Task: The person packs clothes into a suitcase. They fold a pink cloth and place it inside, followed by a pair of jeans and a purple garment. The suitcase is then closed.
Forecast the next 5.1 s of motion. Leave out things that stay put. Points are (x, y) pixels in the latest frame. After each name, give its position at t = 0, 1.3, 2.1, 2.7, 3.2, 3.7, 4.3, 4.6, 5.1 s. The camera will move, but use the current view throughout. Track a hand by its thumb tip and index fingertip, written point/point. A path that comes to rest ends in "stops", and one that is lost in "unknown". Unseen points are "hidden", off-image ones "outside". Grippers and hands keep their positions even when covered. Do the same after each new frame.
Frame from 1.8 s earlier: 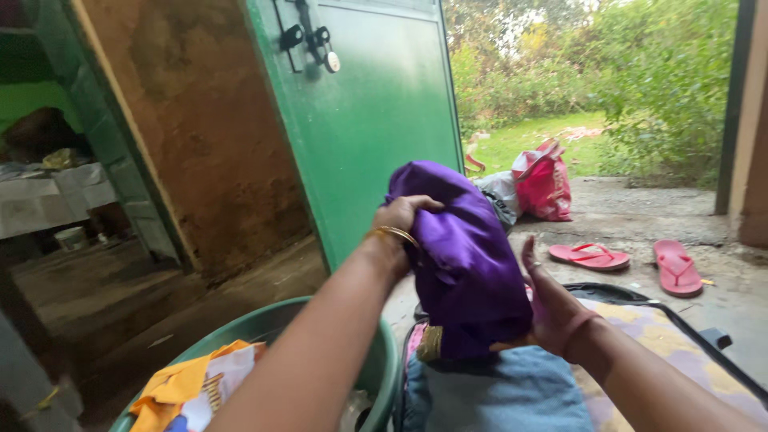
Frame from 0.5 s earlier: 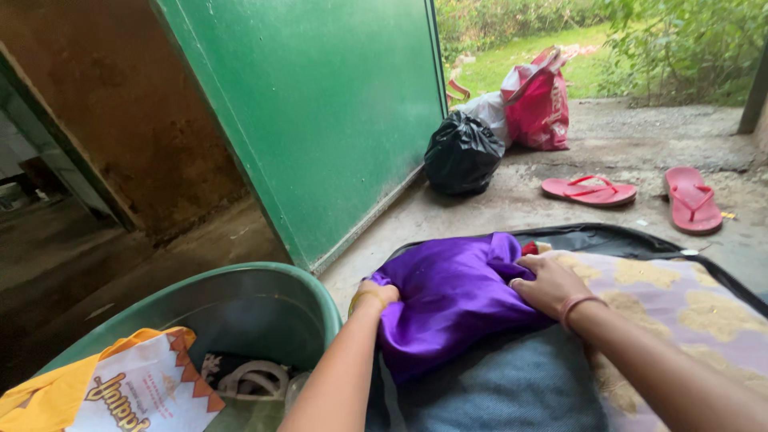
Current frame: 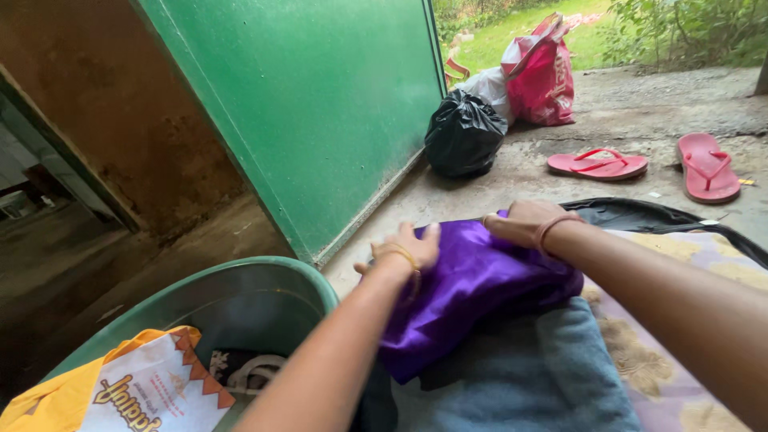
purple satin garment: (474, 286) (457, 301) (458, 300) (456, 300) (455, 292) (457, 296) (457, 294) (458, 295) (453, 287)
green plastic tub of items: (198, 358) (198, 358) (198, 358) (198, 358) (198, 358) (198, 358) (153, 410) (109, 402) (148, 359)
left hand: (438, 228)/(405, 227) (447, 275)/(432, 277) (424, 261)/(396, 249) (426, 273)/(409, 272) (467, 325)/(417, 283) (402, 327)/(352, 295) (364, 331)/(309, 310) (290, 346)/(233, 329) (404, 364)/(413, 316)
right hand: (483, 230)/(511, 232) (467, 282)/(485, 270) (467, 283)/(483, 271) (468, 279)/(485, 268) (469, 277)/(484, 263) (480, 247)/(497, 222) (504, 302)/(522, 256) (502, 311)/(521, 252) (530, 327)/(510, 266)

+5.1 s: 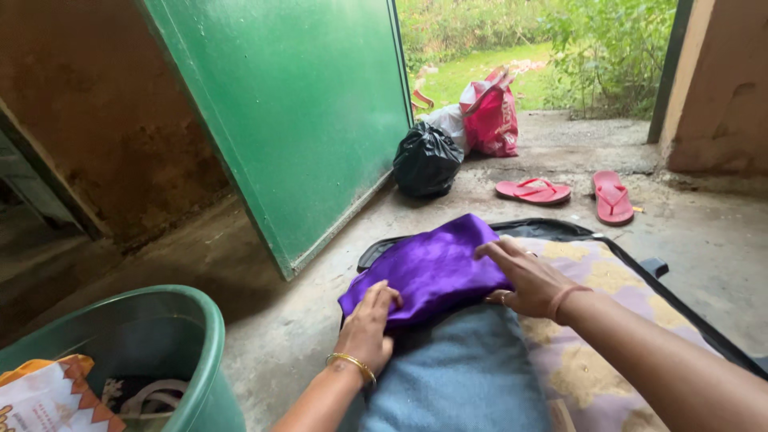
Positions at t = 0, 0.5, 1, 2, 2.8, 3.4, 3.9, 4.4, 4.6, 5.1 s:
olive green suitcase: (528, 342) (528, 342) (528, 342) (528, 342) (528, 342) (528, 342) (527, 318) (507, 271) (510, 257) (535, 272)
left hand: (388, 336)/(397, 296) (374, 306)/(379, 302) (350, 326)/(370, 309) (422, 254)/(394, 256) (396, 258)/(358, 283) (370, 231)/(367, 248) (364, 256)/(363, 260) (365, 201)/(359, 217) (369, 181)/(345, 198) (361, 185)/(350, 192)
right hand: (488, 304)/(474, 257) (486, 291)/(475, 288) (480, 295)/(478, 289) (439, 257)/(469, 244) (442, 263)/(466, 247) (448, 267)/(468, 247) (451, 264)/(467, 246) (458, 267)/(473, 249) (460, 267)/(477, 252) (482, 260)/(497, 246)

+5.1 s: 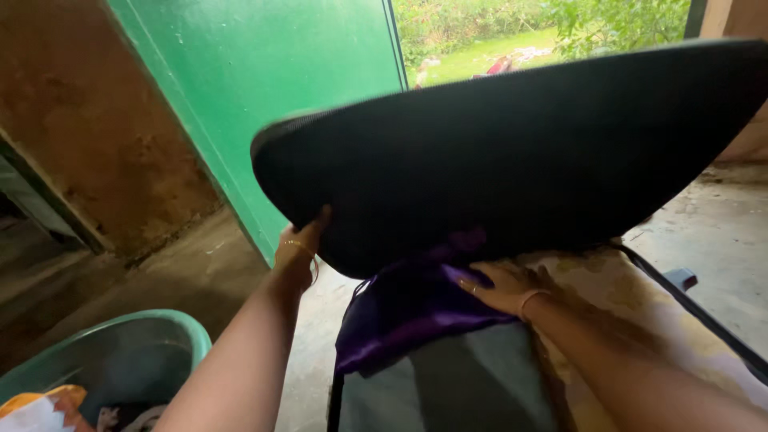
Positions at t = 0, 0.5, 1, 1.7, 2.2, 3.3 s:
olive green suitcase: (516, 294) (539, 389) outside outside outside (540, 385)
left hand: (324, 208)/(316, 214) (313, 297)/(313, 284) (320, 404)/(338, 361) outside outside/(480, 414) outside/(478, 425)
right hand: (459, 282)/(478, 263) (536, 343)/(533, 295) outside/(631, 428) outside outside/(537, 402) outside/(538, 405)

